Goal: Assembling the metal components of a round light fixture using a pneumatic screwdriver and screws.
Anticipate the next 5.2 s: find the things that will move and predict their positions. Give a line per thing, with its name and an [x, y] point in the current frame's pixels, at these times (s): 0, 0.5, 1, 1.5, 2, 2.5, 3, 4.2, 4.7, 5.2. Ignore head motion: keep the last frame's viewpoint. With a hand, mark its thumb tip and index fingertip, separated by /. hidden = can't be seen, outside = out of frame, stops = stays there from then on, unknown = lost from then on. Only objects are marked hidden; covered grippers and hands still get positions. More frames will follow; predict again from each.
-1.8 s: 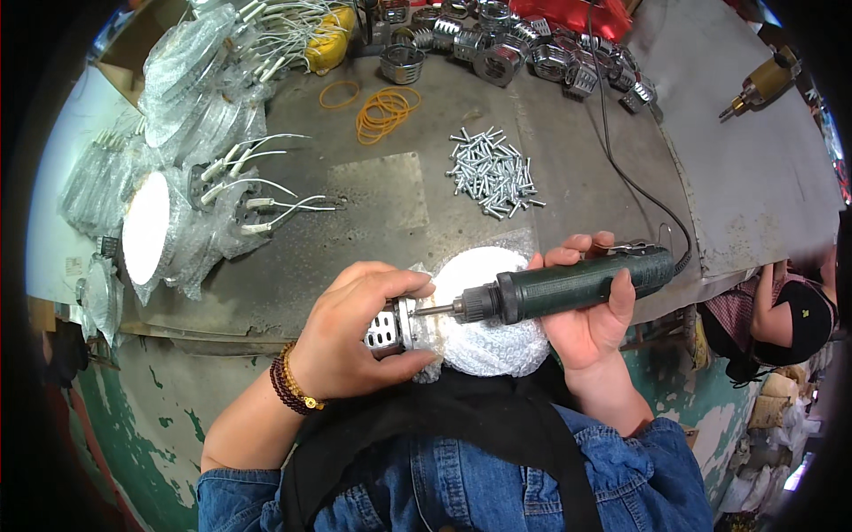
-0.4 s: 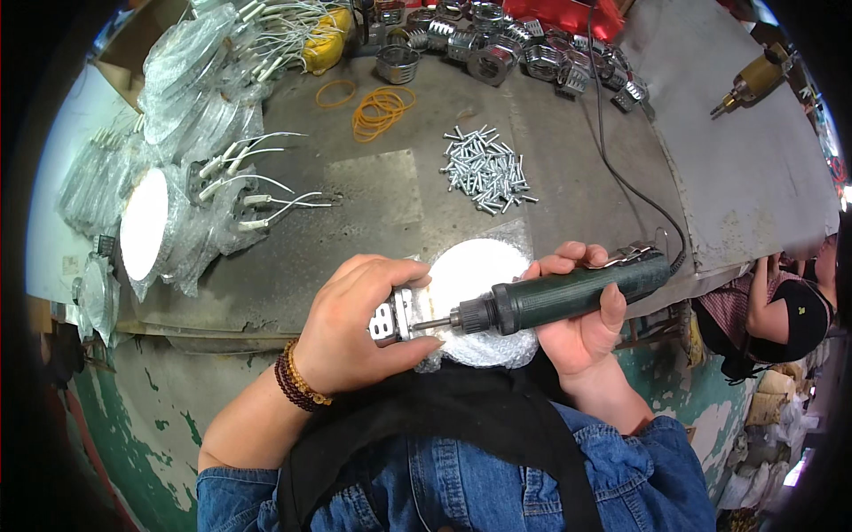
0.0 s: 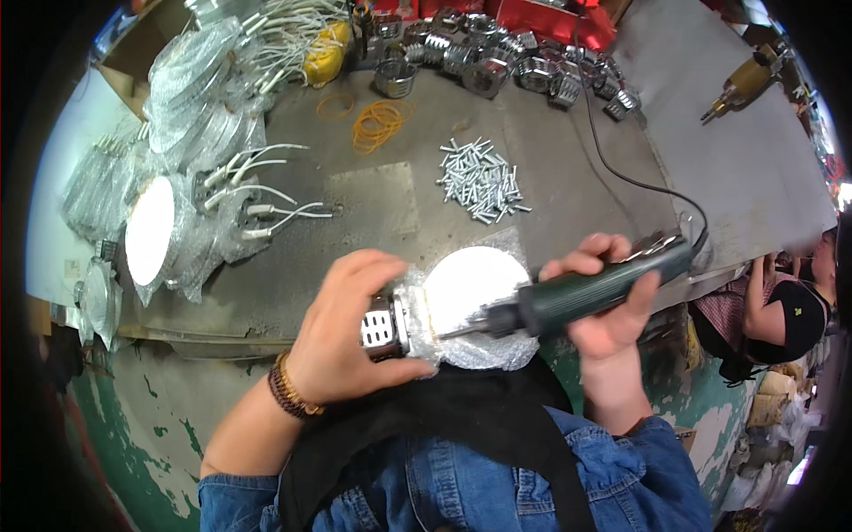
dark green power screwdriver: [586, 291] [671, 221] stops
bubble-wrapped round light fixture: [469, 306] [435, 307] [418, 291] [347, 353] [399, 410] [394, 420] [137, 341] [92, 305] stops
bubble-wrapped round light fixture: hidden hidden hidden [116, 199] [116, 199] [116, 199] [116, 199] [132, 186] [152, 218] [217, 295]
left hand: [415, 354]/[403, 271] [309, 339]/[303, 332] [227, 309]/[237, 290] [354, 382]/[330, 324] [365, 416]/[371, 383] [369, 421]/[381, 391] [120, 364]/[110, 337] [149, 207]/[128, 184] unknown
right hand: [658, 289]/[627, 244] [545, 225]/[563, 167] [296, 300]/[319, 145] [291, 380]/[263, 297] [400, 442]/[403, 404] [398, 499]/[391, 455] [508, 265]/[508, 270] [463, 293]/[466, 286] [421, 301]/[429, 293] [351, 355]/[341, 239]

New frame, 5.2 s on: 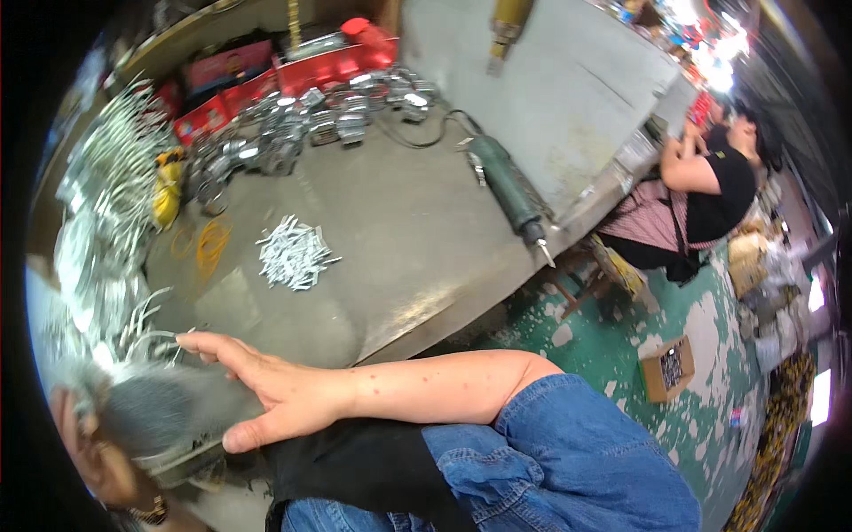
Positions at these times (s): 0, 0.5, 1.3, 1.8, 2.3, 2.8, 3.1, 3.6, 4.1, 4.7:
bubble-wrapped round light fixture: [149, 410] [353, 340] [329, 326] [334, 322] [345, 323] [343, 329] [332, 330] [286, 361] [328, 320] [350, 309]
perforated chrome housing: hidden hidden [307, 147] [307, 147] [307, 147] [356, 123] [350, 127] [181, 413] [231, 395] [241, 389]
left hand: [102, 420]/[85, 390] [298, 401]/[267, 348] [281, 368]/[264, 371] [283, 368]/[281, 373] [292, 373]/[298, 381] [293, 381]/[284, 384] [253, 399]/[239, 398] [233, 424]/[170, 374] [270, 421]/[221, 363] [263, 394]/[208, 350]
right hand: [226, 424]/[192, 351] [353, 322]/[347, 298] [361, 393]/[356, 396] [354, 375]/[354, 364] [373, 335]/[348, 323] [357, 143]/[348, 111] [344, 147]/[349, 112] [231, 397]/[206, 351] [264, 382]/[263, 375] [270, 405]/[241, 356]

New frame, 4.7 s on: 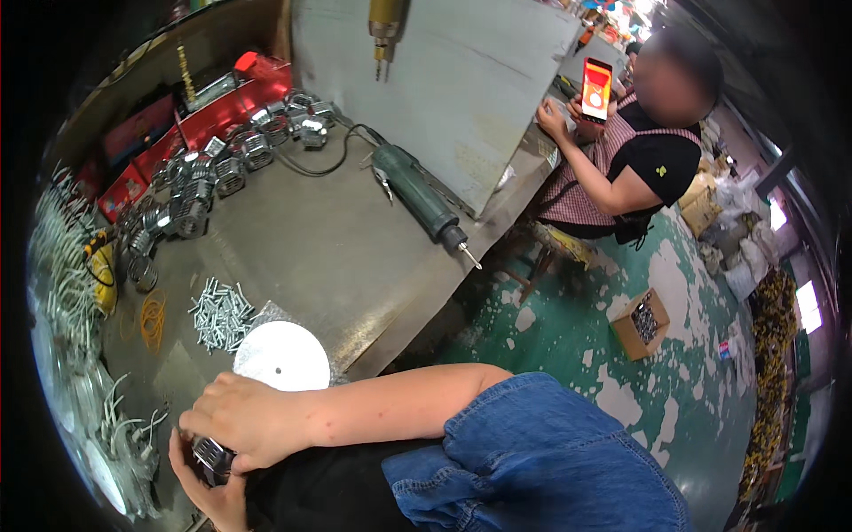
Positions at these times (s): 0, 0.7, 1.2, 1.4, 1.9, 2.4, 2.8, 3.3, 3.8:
bubble-wrapped round light fixture: [281, 362] [270, 368] [272, 362] [273, 381] [251, 408] [250, 407] [240, 413] [248, 398] [246, 395]
perforated chrome housing: [213, 459] [215, 478] [224, 454] [229, 447] [222, 466] [231, 453] [234, 454] stops
left hand: [235, 458]/[173, 427] [202, 481]/[201, 475] [212, 488]/[187, 468] [232, 490]/[180, 436] [224, 498]/[188, 449] [226, 482]/[221, 483] [249, 481]/[204, 442] [264, 478]/[209, 437] [266, 482]/[216, 429]
right hand: [242, 469]/[201, 429] [240, 478]/[206, 459] [262, 461]/[213, 422] [308, 431]/[239, 377] [302, 446]/[238, 409] [272, 320]/[267, 305] [254, 348]/[246, 336] [244, 425]/[233, 422] [244, 428]/[229, 427]

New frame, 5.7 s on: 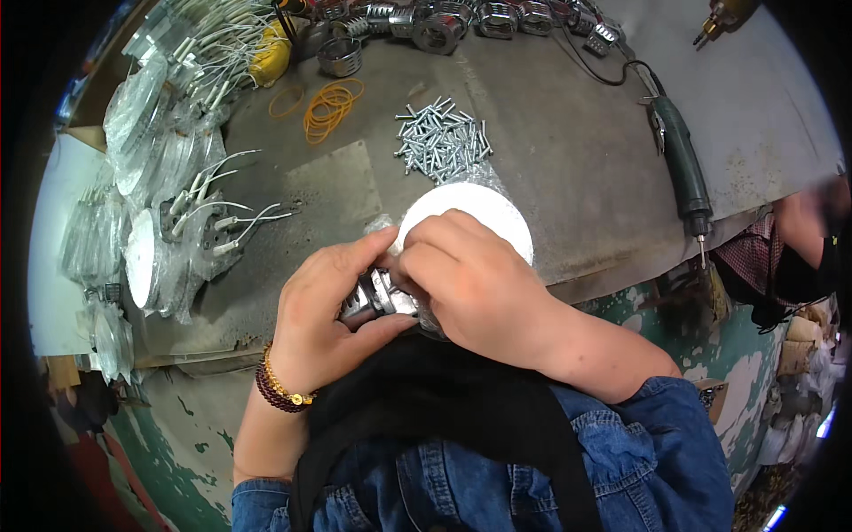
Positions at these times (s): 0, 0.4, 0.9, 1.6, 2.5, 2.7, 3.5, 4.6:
dark green power screwdriver: [680, 162] [680, 162] [681, 148] [573, 242] [559, 246] [559, 246] [559, 231] [556, 230]
bubble-wrapped round light fixture: [462, 246] [465, 243] [473, 276] [462, 271] stops
perforated chrome housing: [362, 301] [367, 294] [374, 320] [377, 312] [372, 307] [371, 306] stops
left hand: [398, 326]/[392, 232] [404, 322]/[393, 244] [407, 330]/[397, 305] [409, 315]/[397, 294] [406, 314]/[394, 279] [406, 313]/[393, 272] [406, 315]/[393, 257] [405, 314]/[397, 254]
right hand: [419, 280]/[409, 275] [414, 300]/[409, 295] [671, 159]/[696, 132] [647, 211]/[613, 182] [623, 219]/[602, 194] [620, 221]/[598, 192] [622, 203]/[600, 176] [623, 206]/[594, 175]

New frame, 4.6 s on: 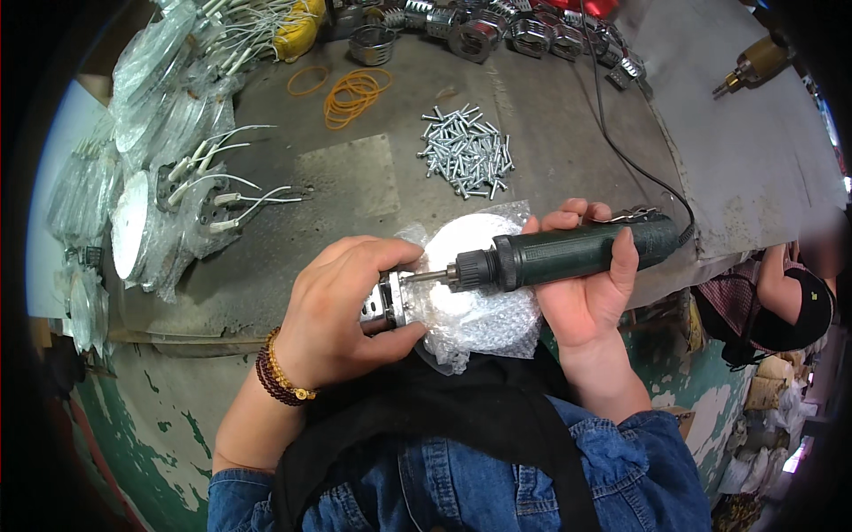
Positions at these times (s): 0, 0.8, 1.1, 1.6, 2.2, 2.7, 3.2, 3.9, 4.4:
dark green power screwdriver: [566, 253] [645, 198] stops
bubble-wrapped round light fixture: [475, 283] [448, 273] [460, 270] [464, 260] [447, 269] [452, 263] [455, 271] [452, 258] [457, 259]
perforated chrome housing: [379, 302] [337, 314] [340, 298] [350, 296] [353, 298] stops
left hand: [411, 319]/[415, 258] [314, 251]/[359, 300] [354, 315]/[346, 272] [394, 317]/[377, 244] [397, 315]/[381, 239] [385, 322]/[383, 240] [402, 324]/[384, 246] stops
right hand: [634, 239]/[611, 207] [562, 180]/[573, 153] [506, 187]/[516, 183] [406, 286]/[398, 265] [431, 265]/[422, 241] [422, 333]/[418, 319] [524, 195]/[530, 188] [419, 313]/[406, 294] [415, 299]/[405, 284]

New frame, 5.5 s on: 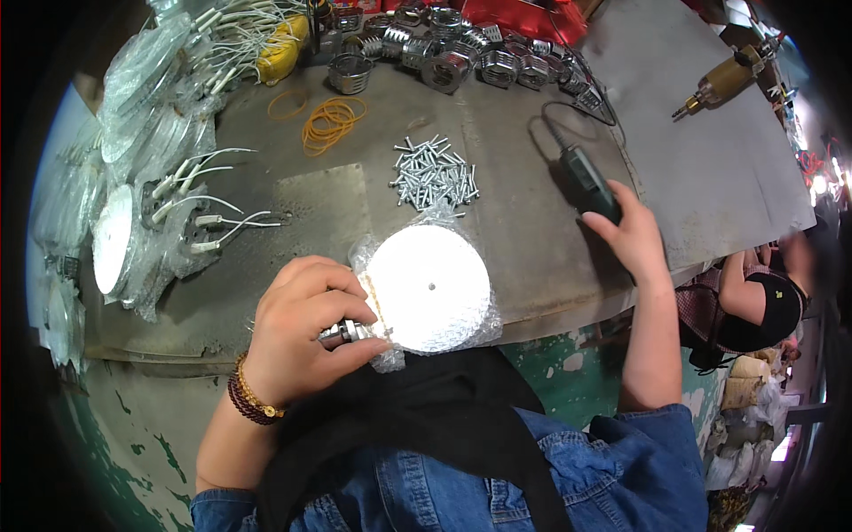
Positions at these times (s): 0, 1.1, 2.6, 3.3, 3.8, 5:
dark green power screwdriver: [598, 197] [514, 275] [512, 277] [515, 266] [510, 261] [506, 259]
left hand: [376, 342]/[364, 322] [380, 342]/[361, 313] [388, 335]/[367, 295] [386, 336]/[362, 288] [382, 336]/[360, 275] [380, 341]/[363, 256]
right hand: [596, 219]/[614, 191] [575, 250]/[555, 225] [570, 260]/[549, 231] [580, 252]/[555, 213] [569, 242]/[552, 210] [563, 243]/[541, 205]

